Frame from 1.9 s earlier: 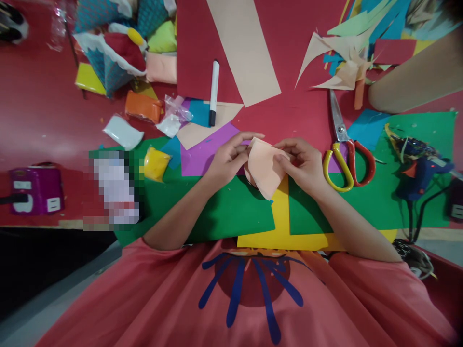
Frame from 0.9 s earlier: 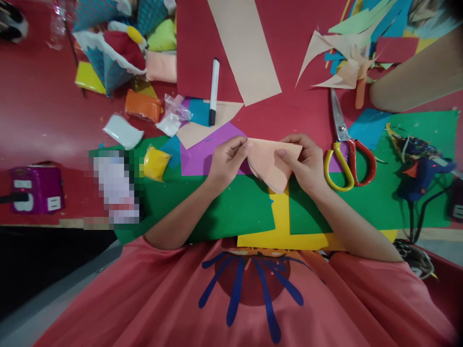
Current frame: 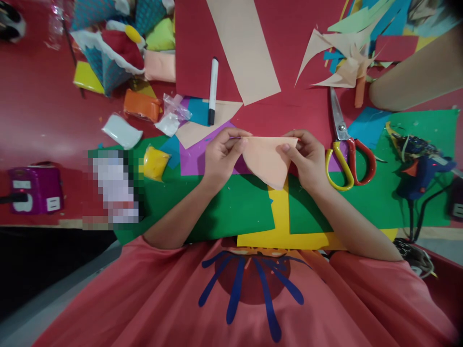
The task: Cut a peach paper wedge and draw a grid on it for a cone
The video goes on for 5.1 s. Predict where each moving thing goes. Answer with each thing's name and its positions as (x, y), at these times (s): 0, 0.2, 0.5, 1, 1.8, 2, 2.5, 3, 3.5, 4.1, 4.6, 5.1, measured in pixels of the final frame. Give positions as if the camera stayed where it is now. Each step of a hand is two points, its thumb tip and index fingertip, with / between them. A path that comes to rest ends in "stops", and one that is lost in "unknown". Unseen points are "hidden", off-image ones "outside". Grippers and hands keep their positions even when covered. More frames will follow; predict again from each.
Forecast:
peach paper circle with black outline: (268, 159) (267, 157) (266, 156) (265, 156) (264, 152) (261, 147) (260, 143) (274, 137) (260, 177) (259, 160) (278, 169) (267, 143)
left hand: (251, 138)/(250, 140) (249, 136)/(247, 139) (247, 135)/(246, 137) (242, 132)/(241, 133) (239, 131)/(235, 132) (234, 128)/(232, 129) (230, 124)/(226, 128) (241, 136)/(236, 136) (262, 150)/(250, 162) (247, 133)/(241, 147) (268, 161)/(254, 162) (270, 154)/(269, 174)
right hand: (280, 145)/(283, 140) (284, 139)/(286, 141) (287, 138)/(287, 145) (292, 133)/(289, 140) (284, 137)/(287, 149) (279, 142)/(282, 156) (277, 143)/(284, 160) (294, 129)/(296, 145) (270, 160)/(275, 168) (299, 124)/(292, 138) (290, 132)/(291, 141) (279, 147)/(278, 145)

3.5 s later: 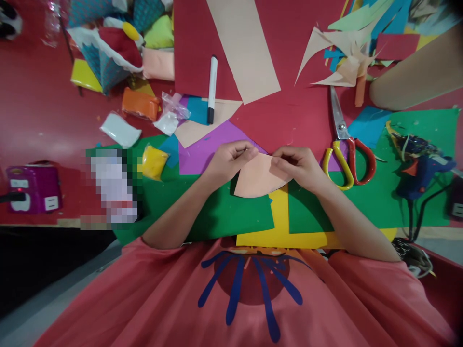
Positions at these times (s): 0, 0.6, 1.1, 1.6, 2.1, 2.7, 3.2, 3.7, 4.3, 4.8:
peach paper circle with black outline: (260, 176) (259, 159) (278, 169) (267, 143) (261, 150) (260, 136) (260, 135) (254, 137) (254, 141) (257, 145)
left hand: (261, 150)/(250, 161) (247, 132)/(240, 146) (268, 161)/(253, 162) (270, 153)/(269, 174) (261, 145)/(266, 143) (240, 128)/(252, 125) (245, 130)/(254, 125) (264, 153)/(275, 154) (263, 160)/(275, 164) (258, 164)/(267, 180)
right hand: (270, 160)/(274, 168) (299, 123)/(291, 138) (289, 131)/(291, 140) (278, 147)/(278, 144) (279, 148)/(284, 155) (298, 129)/(297, 138) (298, 129)/(299, 141) (295, 134)/(293, 144) (292, 134)/(289, 150) (298, 145)/(271, 159)

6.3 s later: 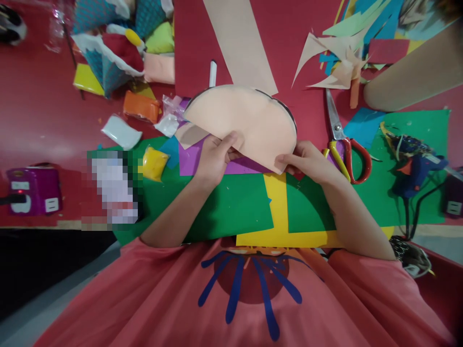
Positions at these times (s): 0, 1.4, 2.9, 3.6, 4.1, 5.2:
peach paper circle with black outline: (245, 121) (254, 129) (266, 163) (270, 163) (264, 165) (255, 129)
left hand: (240, 130)/(239, 134) (238, 131)/(235, 128) (261, 147)/(256, 156) (247, 136)/(253, 142) (248, 140)/(248, 139) (238, 131)/(224, 133)
right hand: (271, 158)/(281, 160) (293, 131)/(288, 145) (282, 138)/(284, 134) (287, 132)/(290, 143) (289, 135)/(281, 140) (282, 145)/(286, 150)

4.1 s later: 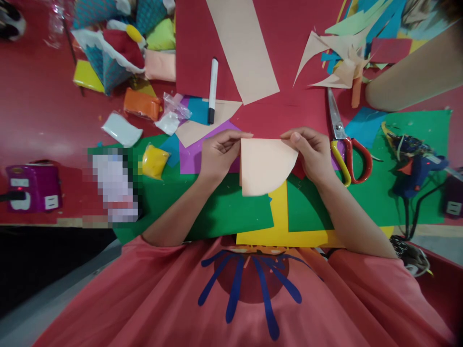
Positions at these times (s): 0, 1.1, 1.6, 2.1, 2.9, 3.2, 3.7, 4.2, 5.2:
peach paper circle with black outline: (265, 164) (257, 128) (267, 137) (270, 147) (251, 146) (268, 140) (259, 146) (278, 118) (252, 100)
left hand: (250, 138)/(250, 137) (239, 129)/(226, 132) (253, 157)/(259, 126) unknown
right hand: (290, 133)/(282, 139) (283, 144)/(287, 149) (283, 154)/(282, 158) (280, 164)/(278, 169) (296, 179)/(300, 186) (296, 174)/(300, 180) (299, 179)/(292, 187) (285, 162)/(287, 177) (335, 162)/(348, 135)

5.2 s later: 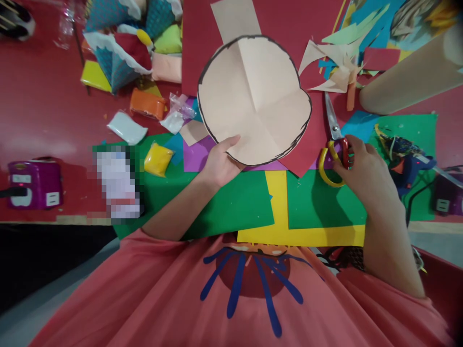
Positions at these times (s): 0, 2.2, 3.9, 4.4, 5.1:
peach paper circle with black outline: (254, 102) (244, 87) (257, 102) (265, 101) (265, 102)
scissors with red and yellow handles: (338, 143) hidden hidden hidden (306, 189)
left hand: (239, 135)/(244, 125) (227, 131)/(231, 116) (229, 118)/(216, 100) (231, 124)/(222, 108) (232, 125)/(227, 116)

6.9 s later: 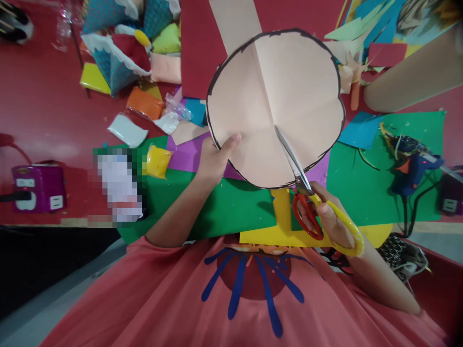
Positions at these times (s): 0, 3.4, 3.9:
peach paper circle with black outline: (274, 111) (261, 128) (243, 108)
left hand: (239, 133)/(239, 131) (258, 164)/(258, 166) (225, 130)/(223, 114)
right hand: (317, 204)/(300, 201) (311, 199)/(303, 211) (320, 205)/(307, 207)

